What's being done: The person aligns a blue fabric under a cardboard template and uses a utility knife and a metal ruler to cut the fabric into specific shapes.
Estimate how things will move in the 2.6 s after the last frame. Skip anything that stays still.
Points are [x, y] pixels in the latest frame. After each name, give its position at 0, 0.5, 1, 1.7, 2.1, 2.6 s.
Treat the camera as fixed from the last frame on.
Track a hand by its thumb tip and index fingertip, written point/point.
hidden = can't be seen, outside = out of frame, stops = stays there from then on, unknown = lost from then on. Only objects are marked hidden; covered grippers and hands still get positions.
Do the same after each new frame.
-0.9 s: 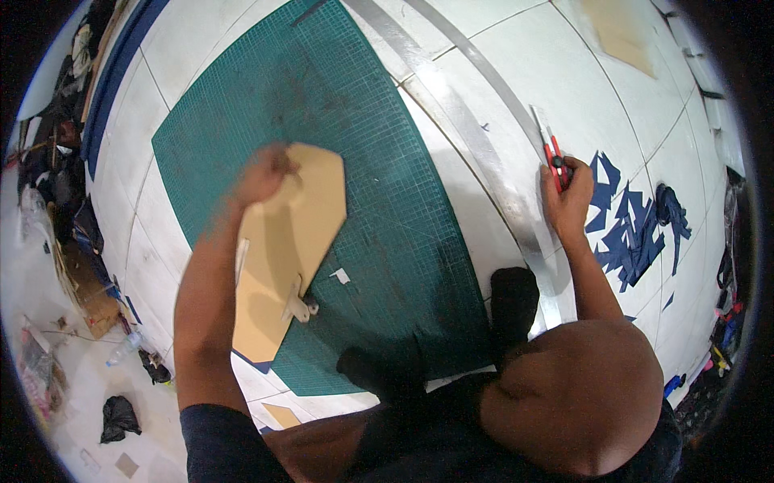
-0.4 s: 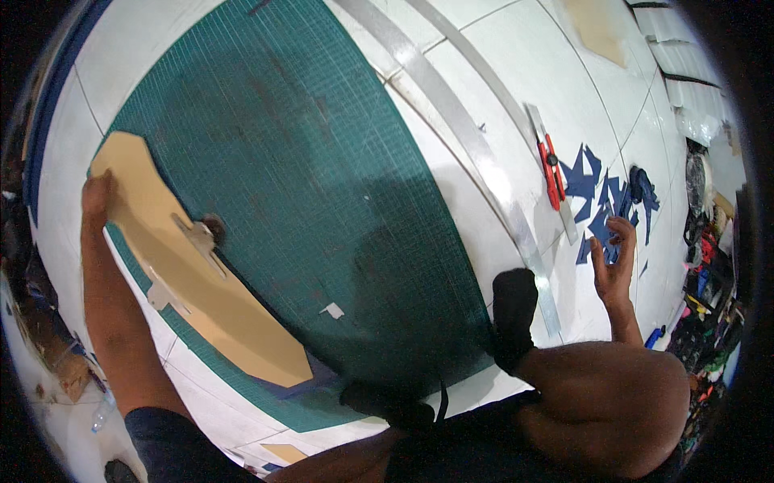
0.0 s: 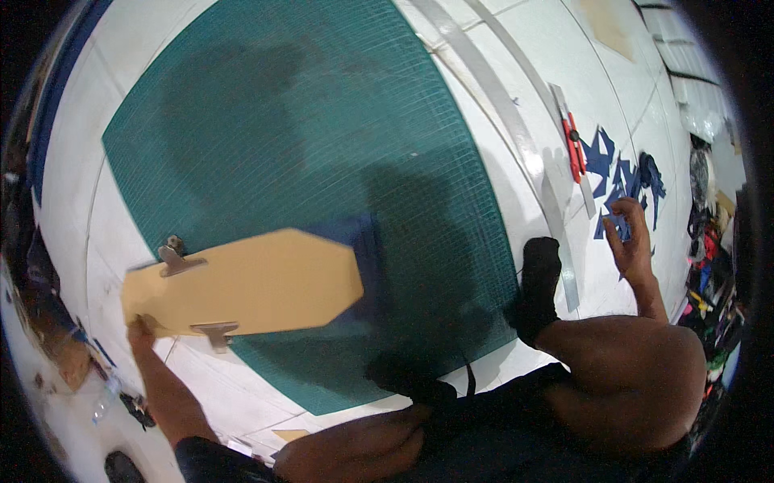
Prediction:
cardboard template clipped to blue fabric: [248, 285] [270, 253] [249, 245] [238, 282] [232, 283] [237, 269]
red utility knife: [574, 147] [574, 147] [574, 147] [574, 147] [567, 132] [582, 128]
short metal ruler: [576, 150] [576, 150] [576, 150] [576, 150] [572, 123] [584, 120]
left hand: [137, 308]/[144, 307] [240, 375]/[248, 369] [226, 374]/[233, 365] [165, 394]/[145, 390] [232, 347]/[199, 316] [286, 238]/[239, 205]
right hand: [610, 224]/[616, 210] [444, 154]/[440, 132] [595, 170]/[593, 146] [529, 161]/[538, 139] [542, 141]/[561, 118] [569, 135]/[578, 126]

